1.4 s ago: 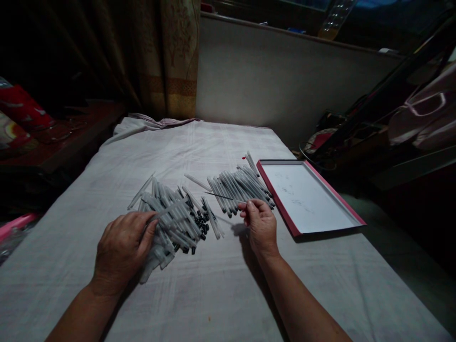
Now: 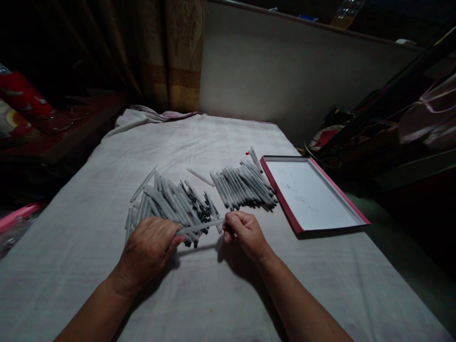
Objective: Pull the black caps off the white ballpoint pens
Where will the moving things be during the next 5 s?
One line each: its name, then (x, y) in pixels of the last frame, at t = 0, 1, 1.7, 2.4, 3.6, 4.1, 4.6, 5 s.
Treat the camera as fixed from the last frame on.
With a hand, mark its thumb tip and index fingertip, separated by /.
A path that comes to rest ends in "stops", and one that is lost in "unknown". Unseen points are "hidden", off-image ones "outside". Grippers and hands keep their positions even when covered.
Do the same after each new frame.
translucent white pen barrel: (199, 227) (219, 192) (220, 191) hidden hidden hidden hidden hidden
left hand: (186, 238)/(180, 235) (162, 219)/(168, 211) (162, 220)/(170, 212) (183, 236)/(188, 222) (184, 234)/(185, 230) stops
right hand: (225, 212)/(223, 231) (232, 207)/(225, 207) (268, 204)/(267, 200) (214, 224)/(214, 241) (215, 225)/(211, 225) (217, 221)/(213, 230) (213, 222)/(214, 227) (215, 222)/(212, 223)

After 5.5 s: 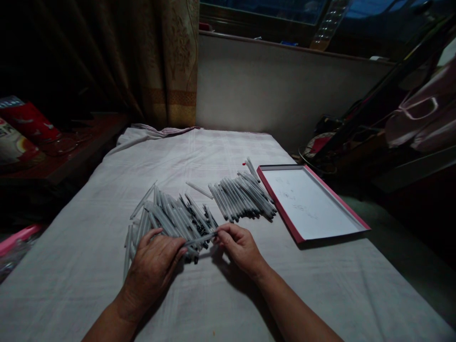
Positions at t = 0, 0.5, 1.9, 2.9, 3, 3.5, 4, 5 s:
white ballpoint pen: (195, 241) (196, 242) (197, 240) (198, 239) (200, 245) (203, 244) (216, 224) (220, 205)
left hand: (183, 250)/(186, 245) (185, 253)/(185, 245) (183, 250)/(182, 246) (181, 251)/(187, 241) (184, 255)/(192, 243) (183, 254)/(184, 245) (150, 239)/(151, 262) (156, 232)/(164, 222)
right hand: (215, 235)/(213, 237) (216, 237)/(214, 234) (220, 234)/(215, 236) (221, 230)/(220, 241) (218, 233)/(218, 251) (223, 223)/(230, 250) (230, 224)/(232, 226) (231, 221)/(227, 218)

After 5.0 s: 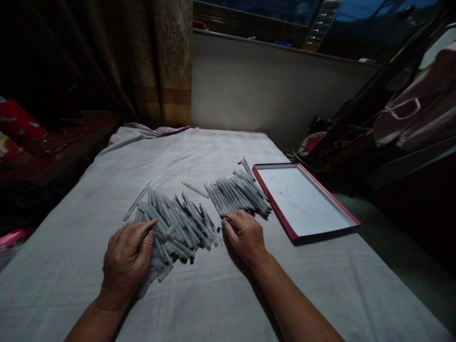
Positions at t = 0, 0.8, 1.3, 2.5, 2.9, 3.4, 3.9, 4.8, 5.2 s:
white ballpoint pen: (216, 204) (211, 209) (199, 242) (199, 242) (199, 242) (200, 244) (201, 245) (193, 236) (197, 241)
left hand: (151, 233)/(159, 223) (164, 244)/(173, 230) (178, 252)/(179, 244) (181, 253)/(180, 249) (182, 253)/(181, 249) (178, 255)/(181, 256) (179, 261)/(185, 252) (174, 249)/(173, 242) (175, 251)/(175, 244)
right hand: (227, 220)/(223, 217) (226, 226)/(224, 230) (218, 236)/(220, 239) (220, 233)/(222, 233) (222, 234)/(223, 231) (225, 235)/(224, 233) (226, 234)/(225, 231) (225, 232)/(220, 231) (225, 233)/(222, 235)

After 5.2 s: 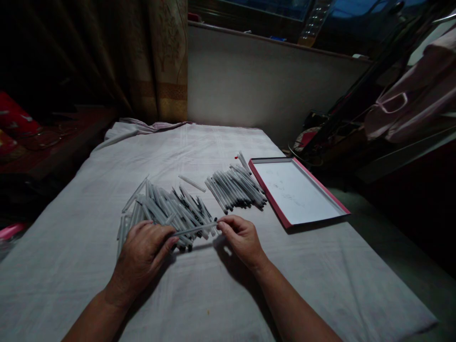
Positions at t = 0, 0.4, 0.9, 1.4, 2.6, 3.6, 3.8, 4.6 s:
white ballpoint pen: (194, 230) (169, 205) (176, 213) (196, 237) hidden (210, 205) stops
left hand: (173, 239)/(173, 233) (149, 224)/(152, 214) (160, 229)/(163, 220) (178, 245)/(187, 236) (162, 228)/(163, 211) (159, 227)/(163, 214) (160, 228)/(164, 216) (162, 228)/(166, 218)
right hand: (221, 222)/(218, 224) (235, 212)/(234, 212) (215, 226)/(208, 227) (219, 221)/(218, 242) (214, 221)/(207, 214) (223, 216)/(221, 213) (223, 215)/(219, 215) (219, 215)/(222, 217)

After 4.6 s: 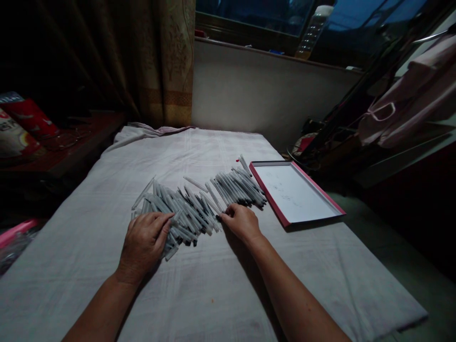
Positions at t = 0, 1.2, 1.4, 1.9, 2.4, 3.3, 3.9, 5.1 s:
white ballpoint pen: (216, 199) (202, 225) (202, 226) (201, 226) (201, 225) (201, 225) (193, 220) (184, 211)
left hand: (170, 223)/(174, 214) (182, 233)/(181, 229) (182, 234)/(180, 230) (182, 234)/(179, 231) (181, 233)/(178, 232) (181, 234)/(178, 233) (171, 230)/(167, 243) (165, 225)/(164, 233)
right hand: (222, 214)/(225, 216) (226, 214)/(224, 230) (224, 216)/(222, 227) (224, 214)/(224, 226) (223, 217)/(222, 219) (223, 218)/(223, 218) (229, 215)/(227, 213) unknown

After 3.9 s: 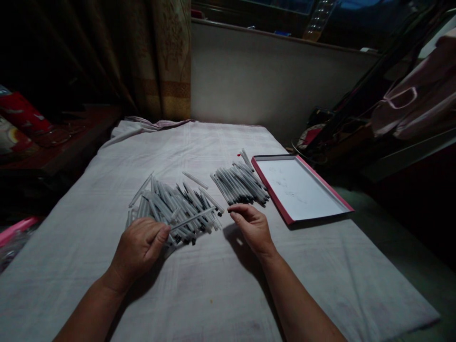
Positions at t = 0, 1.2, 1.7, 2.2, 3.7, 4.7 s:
white ballpoint pen: (191, 219) (182, 209) (182, 209) (182, 208) (174, 208) (184, 213)
left hand: (168, 229)/(164, 242) (161, 225)/(161, 232) (160, 224)/(160, 233) (161, 224)/(161, 229) (159, 220)/(156, 215) (161, 222)/(163, 217)

